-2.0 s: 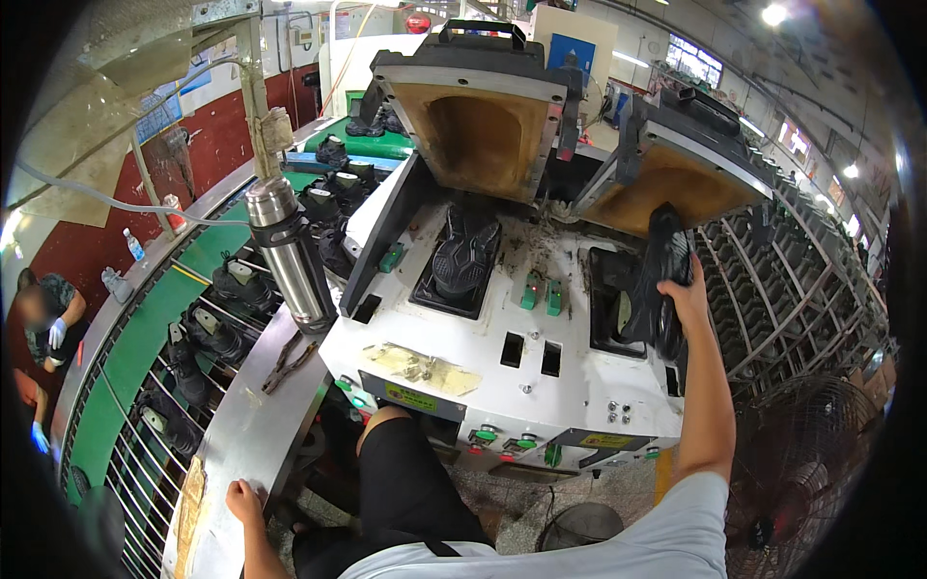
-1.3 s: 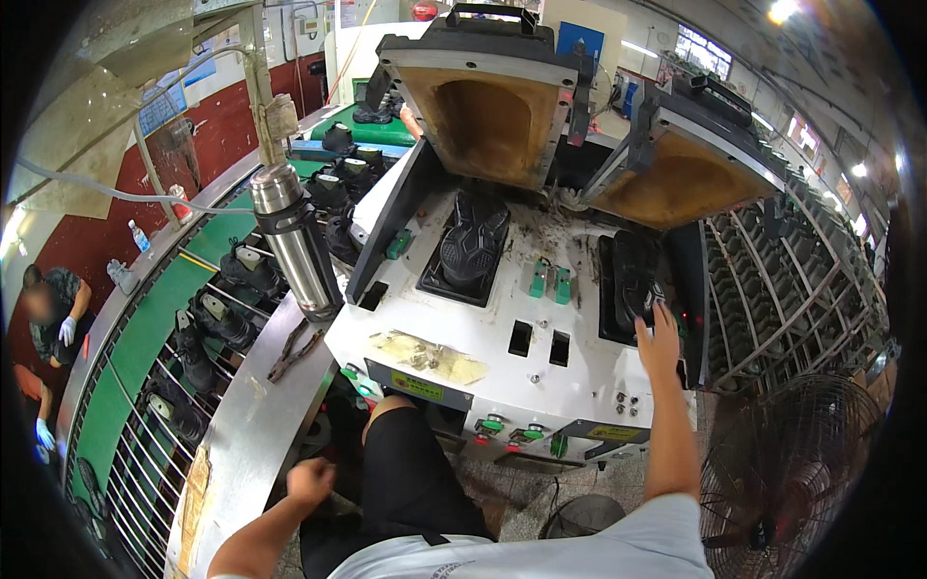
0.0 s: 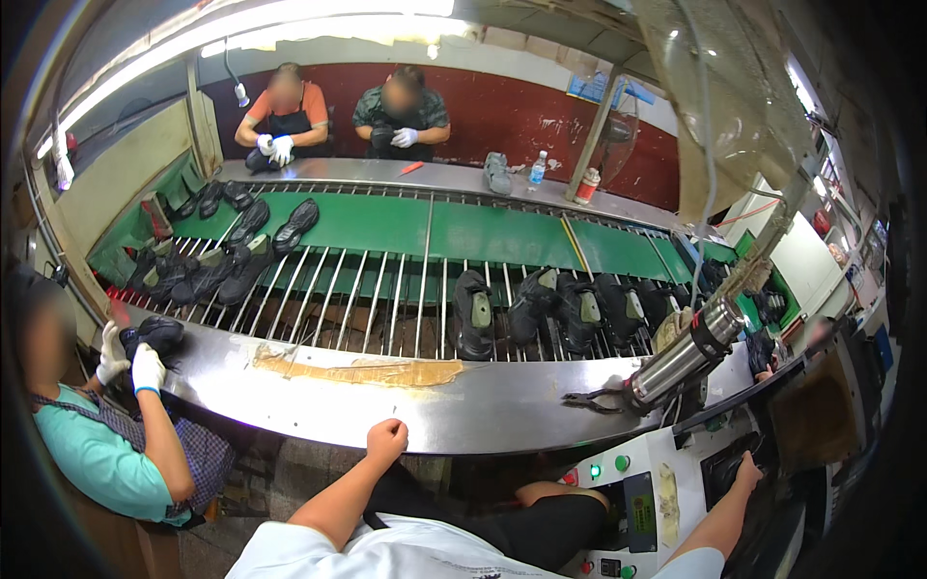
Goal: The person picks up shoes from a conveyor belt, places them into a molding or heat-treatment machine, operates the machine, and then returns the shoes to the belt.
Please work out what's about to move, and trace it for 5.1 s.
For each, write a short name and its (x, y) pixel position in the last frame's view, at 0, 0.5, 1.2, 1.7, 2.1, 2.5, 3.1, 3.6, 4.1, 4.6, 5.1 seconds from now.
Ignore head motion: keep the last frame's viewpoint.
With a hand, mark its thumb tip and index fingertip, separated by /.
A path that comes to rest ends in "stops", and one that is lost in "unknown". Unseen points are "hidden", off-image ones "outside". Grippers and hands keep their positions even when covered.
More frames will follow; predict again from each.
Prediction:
black sneaker on green last: (733, 470) (728, 493) (388, 297) (414, 299) (434, 300) stops
black sneaker on green last: (532, 305) (532, 305) (532, 305) (532, 305) (542, 288) (534, 304) (391, 325) (357, 285) stops
black sneaker on green last: hidden hidden hidden hidden hidden (531, 202) (531, 202) (531, 202) (531, 202) (531, 202) (528, 173)
left hand: (402, 426)/(403, 430) (528, 477)/(533, 470) (360, 302)/(371, 300) (408, 317)/(388, 300) (546, 317)/(524, 287) (547, 305)/(523, 292) (379, 317)/(392, 322) (365, 302)/(370, 305) (430, 302)/(412, 281) (481, 242)/(472, 245) (473, 226)/(465, 229)
right hand: (746, 455)/(760, 474) (703, 481)/(711, 491) (618, 455)/(627, 452) (647, 467)/(650, 468) (642, 463)/(648, 468) (642, 468)/(649, 474) (652, 461)/(654, 468) (654, 462)/(656, 469) (647, 455)/(650, 464) (650, 465)/(655, 458) (648, 475)/(656, 468)

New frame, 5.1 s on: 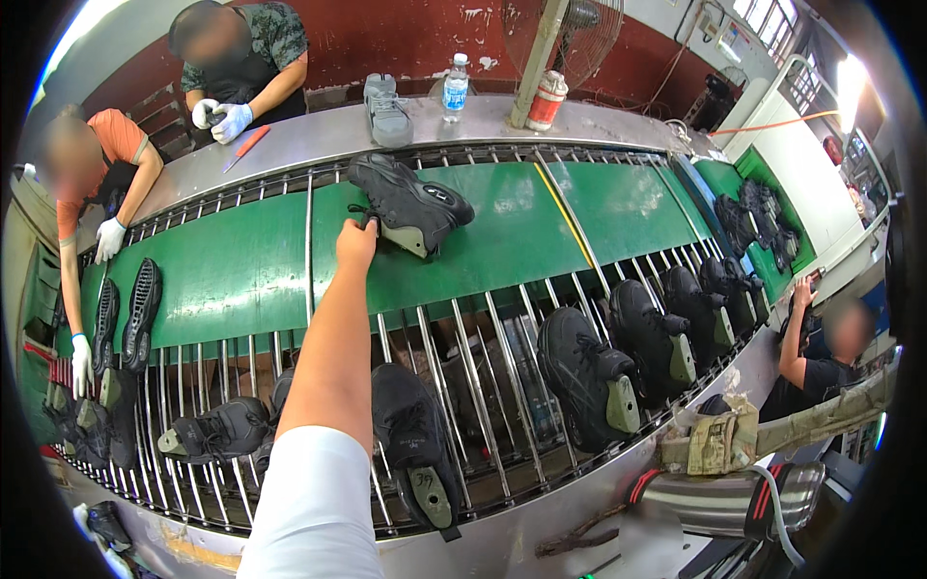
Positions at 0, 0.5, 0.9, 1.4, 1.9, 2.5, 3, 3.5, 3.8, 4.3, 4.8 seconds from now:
black sneaker on green last: (414, 446) (414, 446) (414, 446) (414, 446) (414, 446) (414, 446) (414, 446) (414, 446) (414, 446) (414, 446) (509, 416)
black sneaker on green last: (410, 203) (318, 363) (374, 488) (383, 438) hidden hidden outside (751, 534) (754, 551) (749, 550) hidden
left hand: (373, 223)/(362, 228) (416, 282)/(409, 290) (374, 332)/(366, 339) (394, 293)/(386, 298) outside unknown
right hand: outside/(663, 573) (657, 569)/(665, 560) (635, 577)/(639, 573) (635, 578)/(641, 570) (618, 572)/(619, 564) outside unknown

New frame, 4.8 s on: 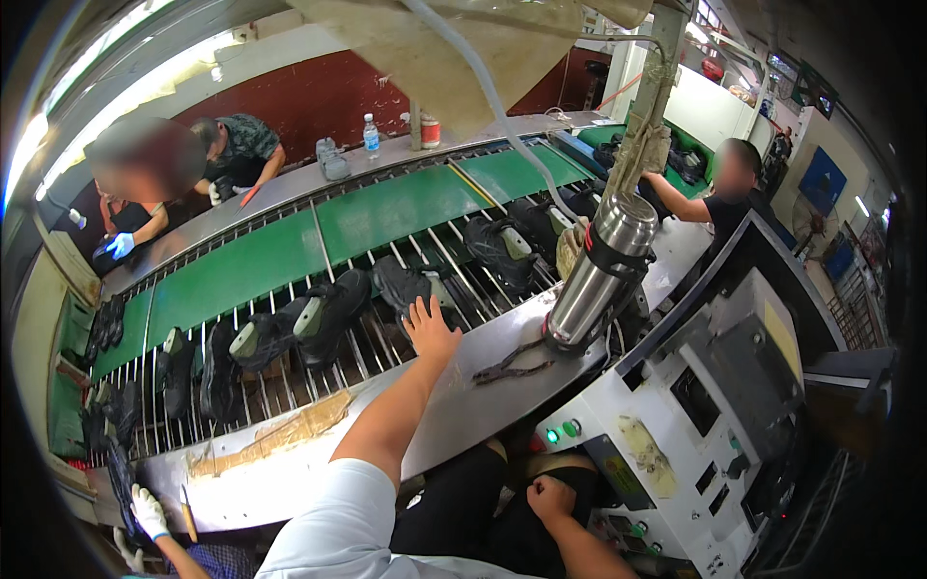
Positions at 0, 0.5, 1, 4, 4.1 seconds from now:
black sneaker on green last: hidden hidden hidden (656, 510) (620, 507)
black sneaker on green last: (410, 291) (401, 281) (437, 291) (378, 302) (378, 302)
left hand: (457, 331)/(432, 297) (417, 286)/(395, 259) (449, 294)/(412, 272) (517, 539)/(549, 480) (516, 534)/(540, 471)
right hand: (533, 486)/(537, 487) (530, 492)/(533, 491) (531, 493)/(534, 492) (638, 542)/(638, 503) (619, 537)/(617, 494)

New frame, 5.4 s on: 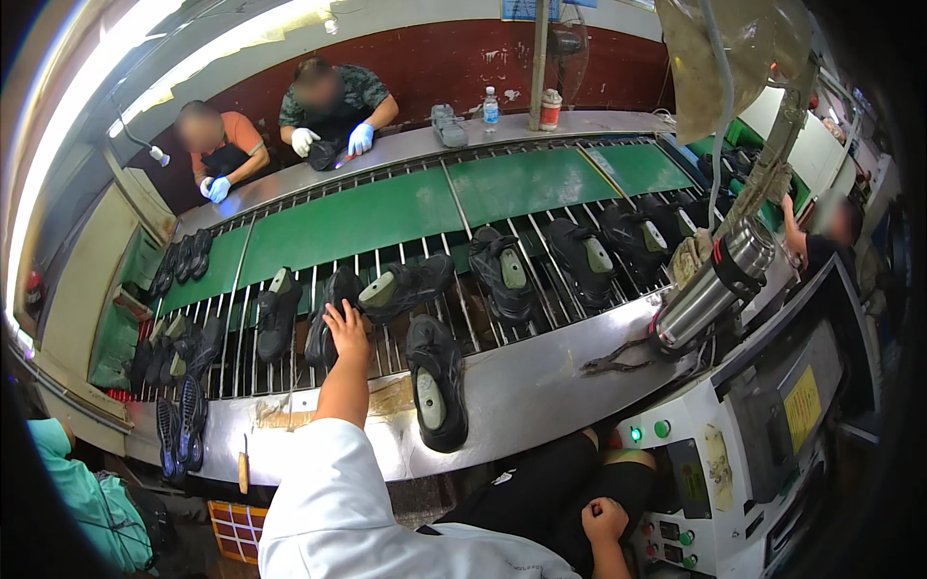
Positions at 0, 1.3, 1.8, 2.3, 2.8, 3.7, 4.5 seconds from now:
black sneaker on green last: (435, 382) (435, 382) (435, 382) (435, 382) (435, 382) (435, 382) (442, 363)
black sneaker on green last: (333, 308) (400, 432) (738, 543) hidden (807, 507) (789, 522) hidden
left hand: (359, 329)/(353, 307) (345, 462)/(409, 439) (548, 500)/(532, 508) (550, 479)/(541, 496) (570, 489)/(560, 499) (638, 495)/(637, 495) (463, 396)/(422, 363)
right hand: (591, 507)/(593, 509) (554, 500)/(567, 466) (731, 564)/(743, 530) unknown

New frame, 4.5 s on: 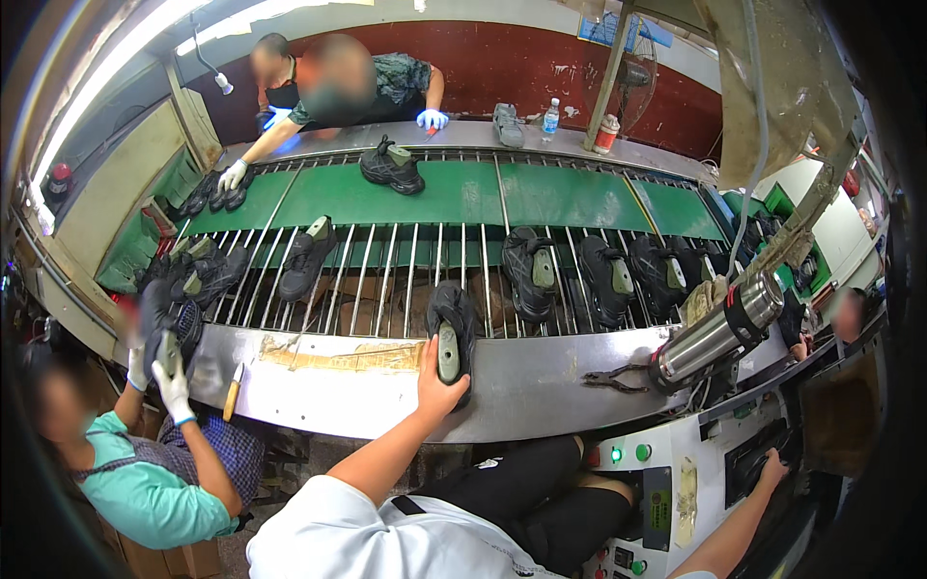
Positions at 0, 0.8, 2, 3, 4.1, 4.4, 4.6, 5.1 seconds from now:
black sneaker on green last: (450, 340) (475, 275) stops
black sneaker on green last: (759, 463) (715, 475) (415, 295) (423, 276) stops
black sneaker on green last: (391, 166) (391, 166) (391, 166) (391, 166) (390, 166) (389, 178) (383, 176) (351, 299)
left hand: (464, 375)/(434, 334) (508, 336)/(486, 294) (426, 303)/(402, 279) (405, 395)/(403, 400) (402, 153)/(364, 165) (391, 158)/(361, 165) (379, 164)/(368, 169) (316, 312)/(330, 295)
right hand: (772, 451)/(789, 460) (690, 483)/(694, 469) (608, 477)/(611, 474) (564, 491)/(567, 485) (532, 393)/(545, 383) (532, 403)/(544, 392) stops

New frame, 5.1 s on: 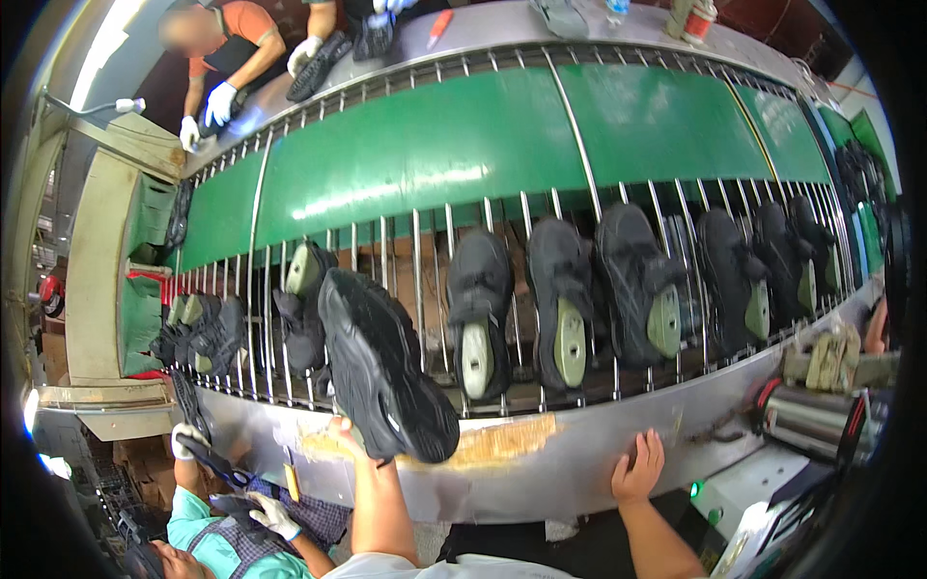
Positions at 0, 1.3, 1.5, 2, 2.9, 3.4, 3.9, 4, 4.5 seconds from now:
black sneaker on green last: hidden hidden hidden hidden hidden hidden outside outside (387, 478)
black sneaker on green last: (384, 369) (773, 544) (813, 512) (810, 490) (786, 476) hidden hidden hidden hidden
left hand: (344, 421)/(355, 378) (606, 502)/(607, 501) (553, 474)/(555, 475) (571, 480)/(570, 475) (499, 457)/(491, 458) (507, 473)/(501, 474) outside outside (406, 483)/(368, 469)

